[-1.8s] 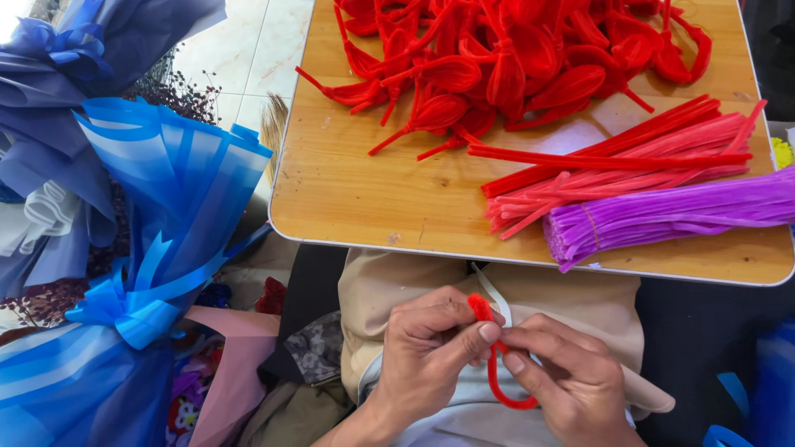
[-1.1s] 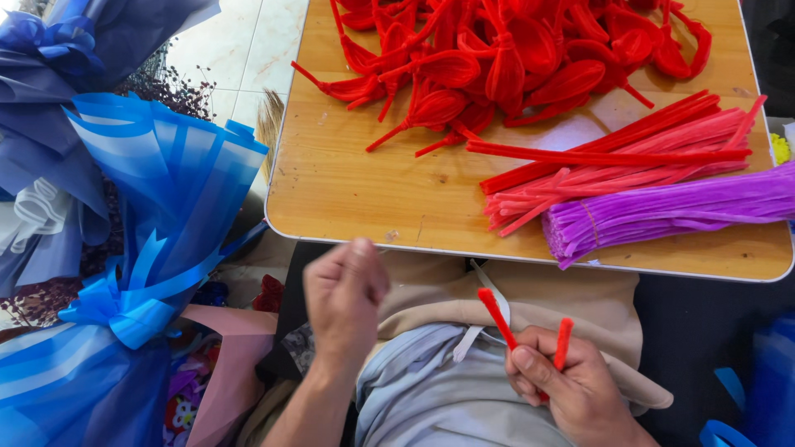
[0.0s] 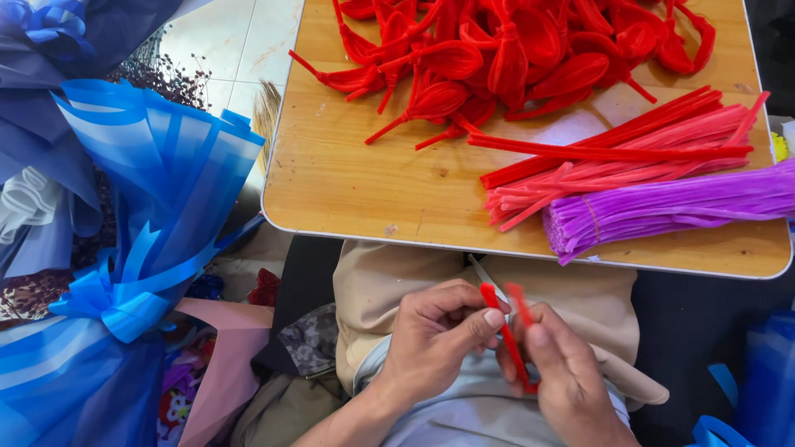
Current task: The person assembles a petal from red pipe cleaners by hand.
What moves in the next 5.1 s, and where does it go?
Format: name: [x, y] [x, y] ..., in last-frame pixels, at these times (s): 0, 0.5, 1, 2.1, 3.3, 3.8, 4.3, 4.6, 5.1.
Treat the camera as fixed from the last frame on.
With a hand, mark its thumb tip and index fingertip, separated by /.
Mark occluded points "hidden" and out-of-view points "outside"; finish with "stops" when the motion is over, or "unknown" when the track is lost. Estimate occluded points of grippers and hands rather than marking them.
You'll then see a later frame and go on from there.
red pipe cleaner: [522, 375] [514, 366] [494, 328] [472, 283] [486, 319] [484, 327] [488, 318] [485, 319] [478, 307]
left hand: [503, 314]/[504, 312] [510, 319]/[509, 317] [460, 284]/[463, 283] [495, 306]/[495, 313] [484, 307]/[489, 321] [479, 290]/[479, 302] [482, 308]/[509, 294] [477, 302]/[493, 298] [471, 278]/[477, 304]
right hand: [532, 325]/[495, 337] [511, 337]/[503, 361] [520, 330]/[489, 367] [507, 346]/[483, 348] [502, 330]/[501, 331] [483, 324]/[488, 338] [500, 336]/[493, 364] [497, 335]/[483, 362] [484, 333]/[508, 359]

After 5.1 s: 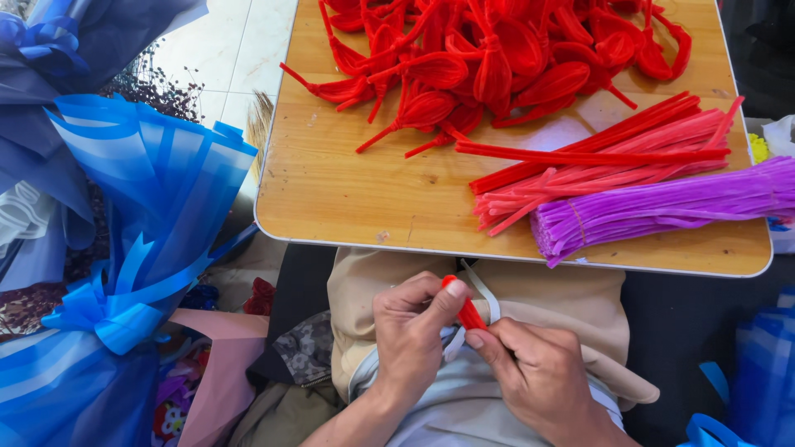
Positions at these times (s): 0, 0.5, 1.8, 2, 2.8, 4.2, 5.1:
red pipe cleaner: [468, 310] [459, 305] [427, 290] [414, 301] [415, 287] [429, 323] [409, 321]
red pipe cleaner: [593, 158] [593, 158] [593, 158] [576, 157] [621, 104] [481, 375] [449, 314]
left hand: [461, 282]/[467, 307] [440, 264]/[441, 256] [416, 257]/[421, 245] [421, 261]/[419, 245] [449, 278]/[452, 280] [477, 305]/[487, 307] [438, 280]/[447, 285]
right hand: [475, 336]/[499, 361] [474, 332]/[483, 350] [598, 151]/[591, 144] [595, 158]/[586, 160] [658, 116]/[645, 112] [488, 340]/[479, 313] [493, 349]/[468, 370]

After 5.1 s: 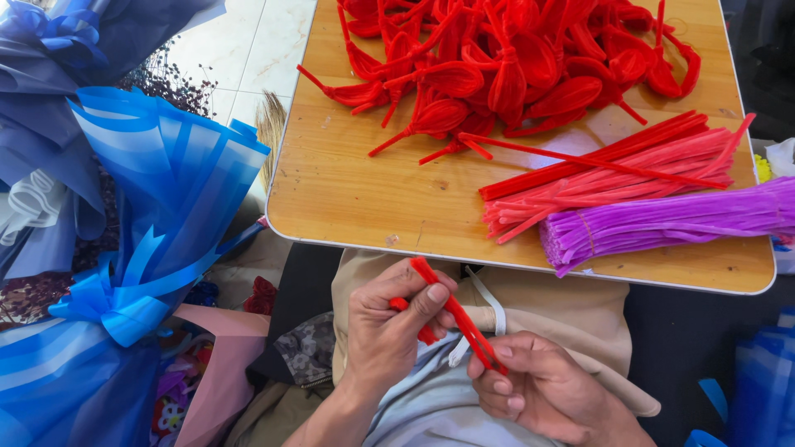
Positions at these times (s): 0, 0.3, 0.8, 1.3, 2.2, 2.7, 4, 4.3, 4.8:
red pipe cleaner: [416, 323] [410, 321] [408, 309] [395, 296] [445, 326] [427, 313] [436, 328] [435, 312] [409, 289]
red pipe cleaner: [461, 317] [451, 310] [454, 301] [450, 301] [489, 316] [479, 309] [474, 321] [470, 297] [490, 306]
left hand: [446, 283]/[454, 288] [438, 279]/[448, 285] [454, 292]/[457, 282] [428, 256]/[431, 268] [496, 329]/[489, 339] [477, 307]/[483, 308] [471, 300]/[480, 300] [491, 301]/[481, 313] [399, 274]/[417, 246]
right hand: [496, 354]/[471, 375] [493, 359]/[470, 365] [495, 353]/[482, 348] [491, 357]/[487, 375] [502, 324]/[490, 311] [512, 323]/[508, 325] [482, 337]/[476, 350] [483, 326]/[475, 335] [499, 319]/[487, 304]

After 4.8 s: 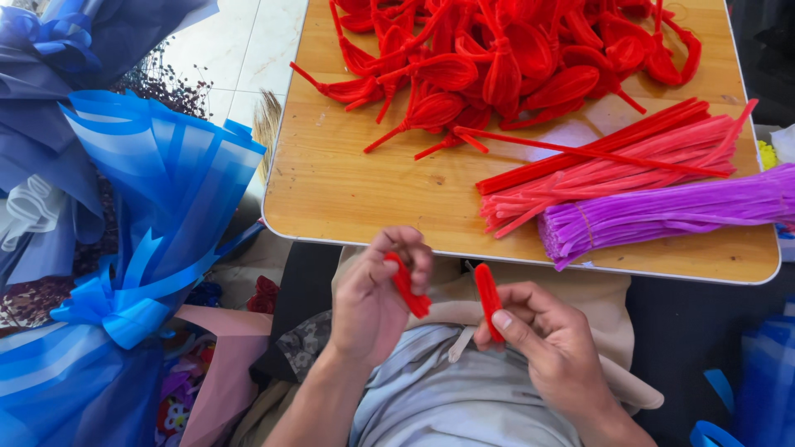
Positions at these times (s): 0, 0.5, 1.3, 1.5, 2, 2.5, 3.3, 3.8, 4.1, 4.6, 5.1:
red pipe cleaner: [407, 287] [443, 298] [461, 313] [459, 316] [468, 334] [459, 337] [461, 356] [441, 305] [473, 344] [483, 360] [451, 375]
red pipe cleaner: [489, 302] [456, 335] [492, 315] [498, 319] [486, 324] [473, 324] [478, 356] [456, 300] [490, 339] [499, 360] [459, 380]
red pipe cleaner: [593, 154] [593, 154] [593, 154] [593, 154] [593, 154] [593, 154] [599, 136] [552, 357] [447, 310] [471, 310] [489, 337]
left hand: [397, 272]/[415, 243] [467, 294]/[473, 250] [459, 291]/[465, 267] [464, 291]/[468, 278] [487, 304]/[482, 278] [467, 291]/[468, 274] [459, 325]/[468, 314] [419, 270]/[420, 258] [460, 304]/[461, 284] [481, 311]/[489, 305] [473, 322]/[486, 338]
right hand: [498, 314]/[486, 300] [461, 340]/[457, 337] [496, 330]/[493, 322] [503, 334]/[497, 325] [492, 329]/[493, 345] [492, 327]/[492, 319] [622, 138]/[620, 135] [583, 351]/[565, 342] [497, 347]/[483, 344] [496, 327]/[497, 335] [545, 313]/[522, 321]

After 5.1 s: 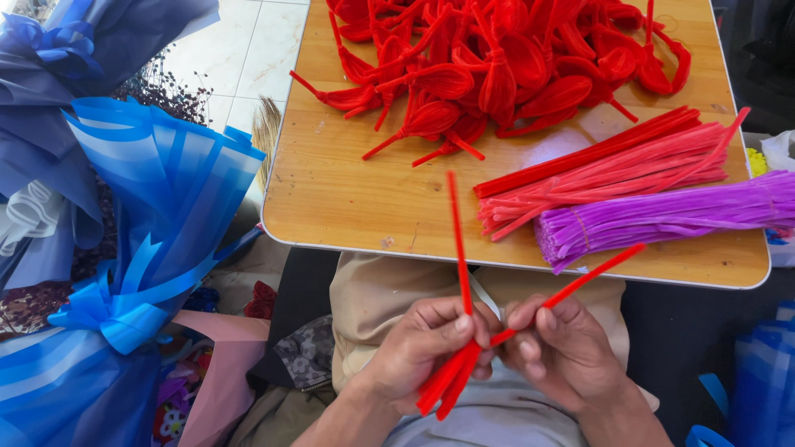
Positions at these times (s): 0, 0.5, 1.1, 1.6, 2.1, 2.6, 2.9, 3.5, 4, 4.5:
red pipe cleaner: [450, 377] [458, 398] hidden hidden hidden hidden [452, 388] [467, 389] [457, 340] [459, 349]
red pipe cleaner: [487, 340] [500, 346] [511, 338] [504, 363] [507, 380] [496, 326] [495, 358] [483, 335] [441, 297] [454, 313]
left hand: [471, 325]/[484, 341] [503, 355]/[505, 333] [498, 339]/[503, 370] [494, 357]/[489, 392] [499, 379]/[491, 408] [479, 336]/[478, 326] [483, 362]/[479, 376] [487, 345]/[472, 361] [451, 302]/[456, 312] [462, 316]/[458, 328]
right hand: [541, 317]/[519, 324] [537, 317]/[512, 326] [567, 317]/[543, 321] [518, 378]/[499, 364] [512, 388]/[499, 371] [495, 331]/[492, 329] [500, 364]/[492, 354] [485, 339]/[486, 334] [521, 333]/[521, 323] [513, 342]/[498, 307]

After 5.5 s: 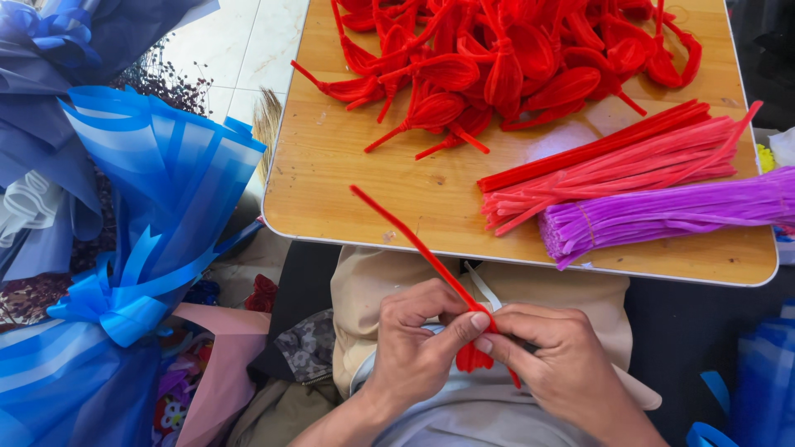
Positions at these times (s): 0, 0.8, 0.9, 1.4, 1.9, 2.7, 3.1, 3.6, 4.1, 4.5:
red pipe cleaner: [472, 354] [484, 338] [482, 333] [488, 338] [477, 331] [479, 317] [488, 310] [498, 315] [486, 322] [473, 319]
red pipe cleaner: [477, 310] [471, 303] [472, 308] [461, 310] [460, 295] [453, 284] [459, 286] [480, 304] [466, 307] [458, 309]
left hand: [487, 313]/[474, 327] [480, 322]/[483, 299] [472, 327]/[483, 308] [472, 316]/[466, 327] [470, 301]/[463, 317] [466, 284]/[460, 306] [436, 278]/[456, 268] [492, 324]/[483, 330] [492, 313]/[485, 322] [444, 290]/[462, 316]
right hand: [476, 338]/[478, 345] [478, 331]/[469, 341] [488, 336]/[482, 348] [474, 337]/[461, 339] [469, 345]/[461, 360] [477, 332]/[479, 370] [494, 330]/[512, 366] [496, 329]/[513, 361] [481, 343]/[497, 370] [499, 333]/[497, 365]

